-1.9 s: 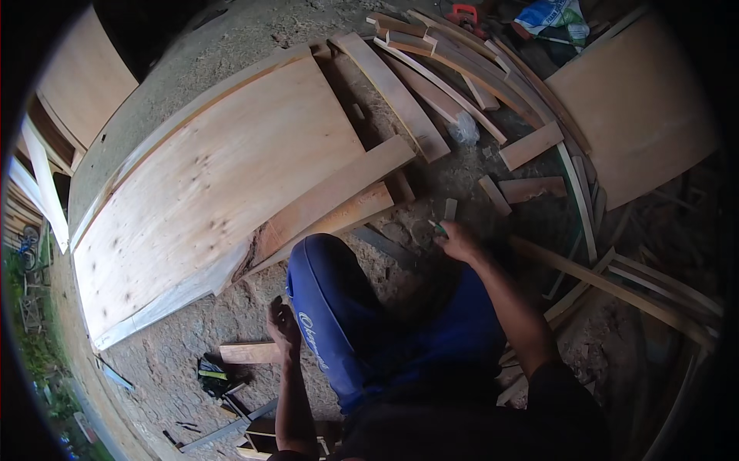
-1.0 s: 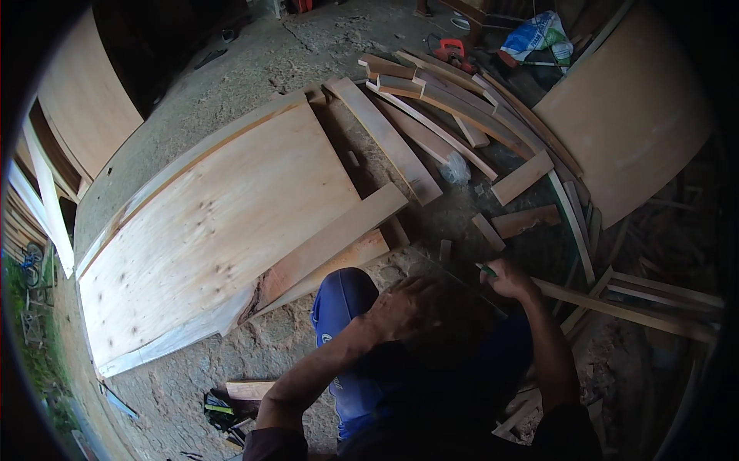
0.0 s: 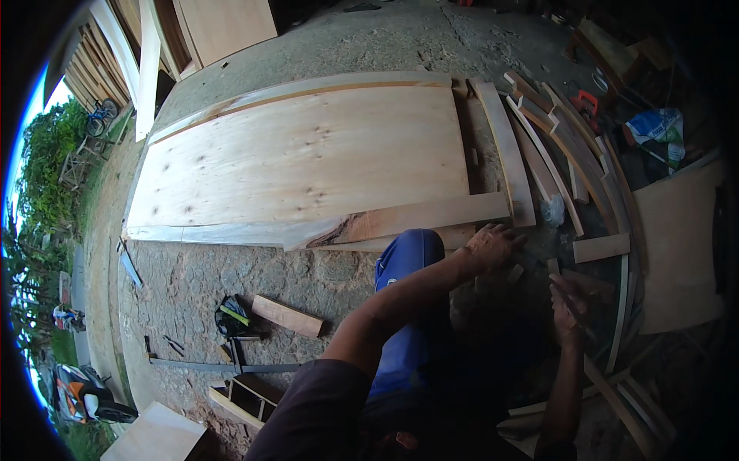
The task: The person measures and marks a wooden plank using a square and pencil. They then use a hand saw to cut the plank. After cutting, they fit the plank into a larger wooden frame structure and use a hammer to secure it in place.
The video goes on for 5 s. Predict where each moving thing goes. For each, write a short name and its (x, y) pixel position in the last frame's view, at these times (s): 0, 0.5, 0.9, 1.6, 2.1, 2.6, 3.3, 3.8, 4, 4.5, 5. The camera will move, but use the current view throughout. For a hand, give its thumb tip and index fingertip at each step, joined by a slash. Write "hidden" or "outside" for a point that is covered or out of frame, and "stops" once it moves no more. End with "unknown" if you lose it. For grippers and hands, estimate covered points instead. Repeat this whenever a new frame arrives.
wooden plank with dark knot: (398, 219) (400, 222) (394, 220) (391, 234) (397, 234) (401, 232) (397, 230) (397, 230) (397, 223) (493, 91) (507, 166)
metal try square: (554, 282) (502, 235) (498, 226) (487, 240) (491, 243) (495, 243) (484, 234) (538, 237) (558, 276) stops
green pencil: hidden hidden hidden hidden (519, 284) (525, 261) (483, 251) (544, 252) (564, 284) (533, 249) (520, 255)
left hand: (508, 263)/(524, 237) (467, 209)/(464, 183) (468, 203)/(466, 185) (461, 236)/(454, 204) (468, 235)/(464, 195) (472, 242)/(470, 195) (473, 243)/(463, 198) (461, 248)/(462, 204) (447, 247)/(459, 202) (541, 64)/(518, 32) (507, 106)/(471, 102)
right hand: (555, 290)/(552, 280) (503, 275)/(505, 256) (497, 255)/(495, 247) (486, 281)/(488, 270) (517, 271)/(517, 268) (519, 265)/(521, 261) (478, 256)/(482, 248) (536, 249)/(539, 244) (559, 285)/(564, 280) (522, 246)/(529, 232) (516, 255)/(525, 245)

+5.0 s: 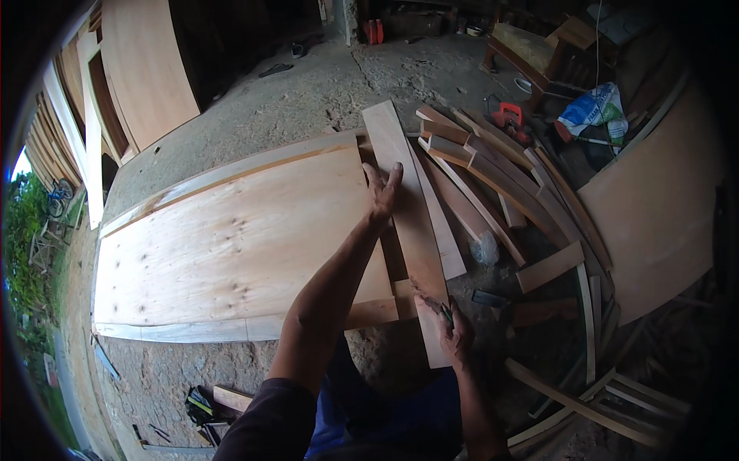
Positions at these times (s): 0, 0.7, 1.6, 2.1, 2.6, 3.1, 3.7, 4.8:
wooden plank with dark knot: (416, 225) (391, 223) stops
green pencil: (446, 315) (420, 271) (419, 268) (419, 266) (416, 266) (416, 247) (386, 273) (384, 266)
left hand: (398, 165)/(365, 167) (397, 306)/(380, 284) (411, 324)/(393, 288) (411, 323)/(392, 289) (404, 322)/(383, 289) (388, 307)/(383, 289) (387, 312)/(378, 292) (390, 316)/(378, 296)
right hand: (441, 316)/(450, 302) (413, 272)/(418, 276) (412, 269)/(417, 276) (412, 267)/(417, 273) (409, 265)/(416, 273) (415, 255)/(415, 244) (379, 278)/(386, 277) (379, 274)/(388, 270)

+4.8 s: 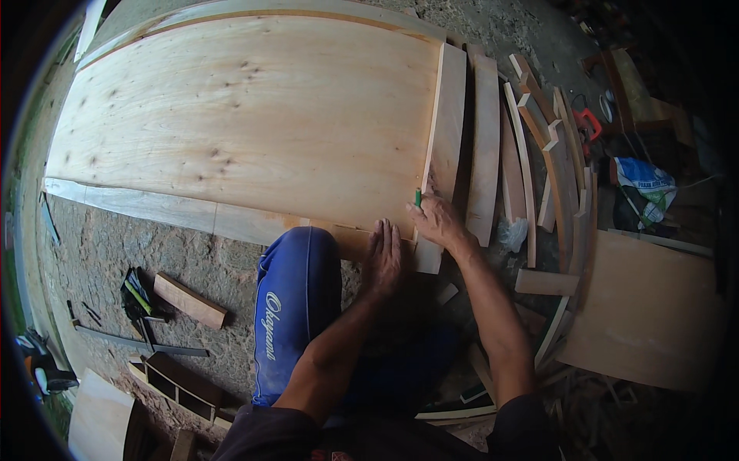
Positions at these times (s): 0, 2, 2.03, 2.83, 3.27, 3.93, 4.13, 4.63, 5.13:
wooden plank with dark knot: (445, 152) (326, 245) (330, 246) (316, 230) (318, 231) (321, 233) (320, 233) (325, 236) (323, 240)
metal try square: hidden (474, 267) (466, 265) (413, 260) (414, 261) (416, 265) (415, 265) (419, 268) (433, 257)
green pencil: (418, 198) (483, 292) (474, 291) (424, 275) (424, 278) (446, 288) (457, 281) (449, 273) (427, 310)
left hand: (394, 253)/(391, 226) (395, 245)/(417, 207) (398, 244)/(420, 206) (393, 237)/(398, 205) (390, 237)/(399, 203) (392, 238)/(399, 205) (392, 238)/(399, 207) (390, 238)/(403, 209) (401, 243)/(410, 194)
right hand: (410, 206)/(418, 203) (471, 289)/(466, 288) (462, 287)/(456, 287) (414, 276)/(404, 281) (414, 278)/(402, 282) (443, 276)/(429, 283) (458, 270)/(446, 270) (443, 263)/(446, 260) (432, 298)/(427, 292)

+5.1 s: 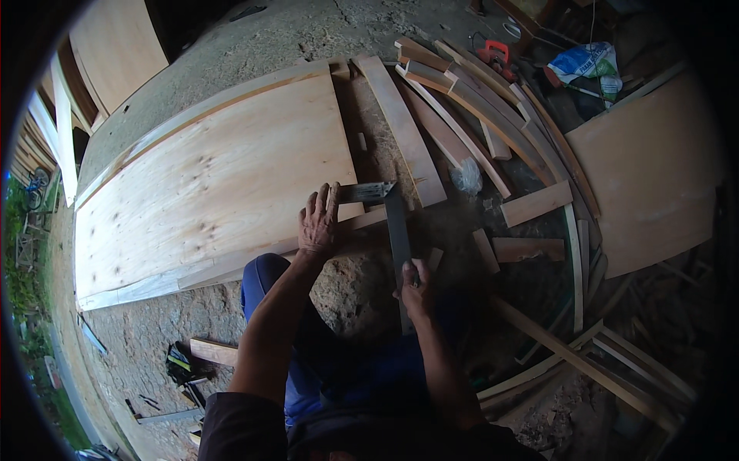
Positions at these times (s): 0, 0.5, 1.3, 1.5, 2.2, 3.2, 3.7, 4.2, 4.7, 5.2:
wooden plank with dark knot: (289, 249) (289, 255) (301, 240) (297, 241) (301, 240) (301, 236) (292, 244) (277, 258) (258, 265) (274, 257)
metal try square: (398, 230) (420, 222) (378, 232) (374, 229) (375, 226) (376, 225) (393, 218) (500, 234) hidden hidden
green pencil: (413, 277) (431, 275) (430, 269) (438, 247) (410, 232) (398, 229) (421, 272) hidden hidden hidden
left hand: (355, 227)/(335, 184) (360, 234)/(331, 196) (353, 226)/(341, 203) (347, 232)/(337, 205) (349, 234)/(339, 203) (348, 227)/(339, 200) (352, 220)/(332, 192) (335, 264)/(330, 208) (354, 220)/(316, 171) (218, 423)/(217, 404)
right hand: (409, 263)/(407, 262) (422, 259)/(422, 257) (425, 252)/(422, 252) (444, 239)/(432, 238) (404, 235)/(405, 224) (391, 229)/(392, 224) (412, 261)/(416, 261) (501, 273)/(510, 266) (471, 254)/(477, 234) (325, 247)/(297, 224)

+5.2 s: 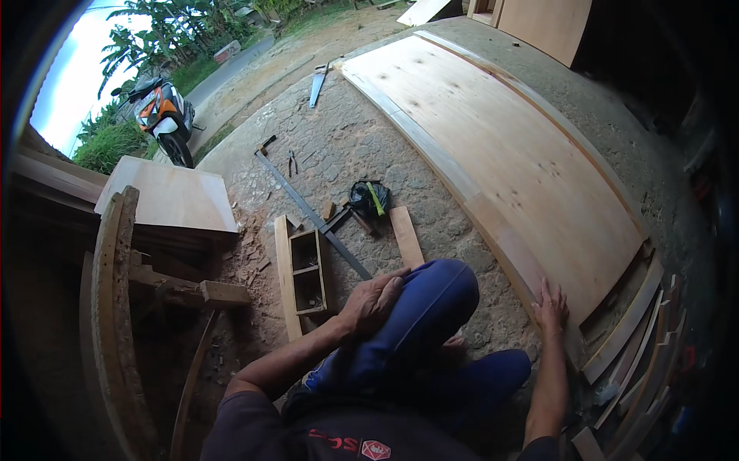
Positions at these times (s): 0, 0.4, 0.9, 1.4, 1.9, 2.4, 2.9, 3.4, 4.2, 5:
wooden plank with dark knot: (529, 274) (527, 268) (522, 258) stops
hand saw: (318, 84) (318, 84) (318, 84) (318, 84) (318, 84) (318, 84) (318, 84) (313, 85) (323, 60) (404, 134)
left hand: (401, 283)/(407, 272) (352, 250)/(348, 237) (328, 198)/(317, 194) (333, 188)/(320, 180) (334, 194)/(321, 188) (330, 196)/(317, 193) (297, 124)/(307, 127) (299, 111)/(303, 114) (313, 84)/(307, 86) (339, 158)/(320, 157)
right hand: (538, 309)/(550, 279) (540, 311)/(550, 283) (415, 261)/(420, 245) (401, 185)/(399, 178) (374, 134)/(374, 123) (368, 140)/(368, 128) (373, 144)/(372, 132) (374, 143)/(373, 132) (368, 143)/(369, 132) (366, 142)/(369, 136)

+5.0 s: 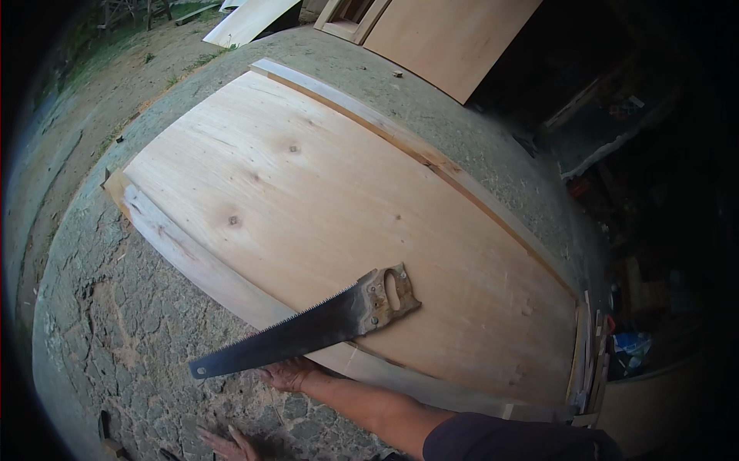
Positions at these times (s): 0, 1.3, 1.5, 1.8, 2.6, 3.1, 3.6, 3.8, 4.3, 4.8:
hand saw: (318, 326) (544, 363) (592, 371) (625, 379) (583, 418) (565, 427) (568, 438) stops
left hand: (244, 422)/(207, 425) (396, 408)/(373, 400) (501, 421)/(505, 393) (490, 417)/(499, 389) (536, 419)/(548, 395) (537, 418)/(549, 393) (544, 419)/(556, 406) (543, 417)/(554, 404) (546, 413)/(552, 401) (555, 408)/(555, 400)
right hand: (264, 373)/(254, 350) (555, 428)/(564, 412) (585, 429)/(592, 418) (613, 428)/(616, 419) (588, 451)/(599, 438) (577, 455)/(588, 446) outside/(587, 459) outside/(590, 458) outside outside/(587, 458)

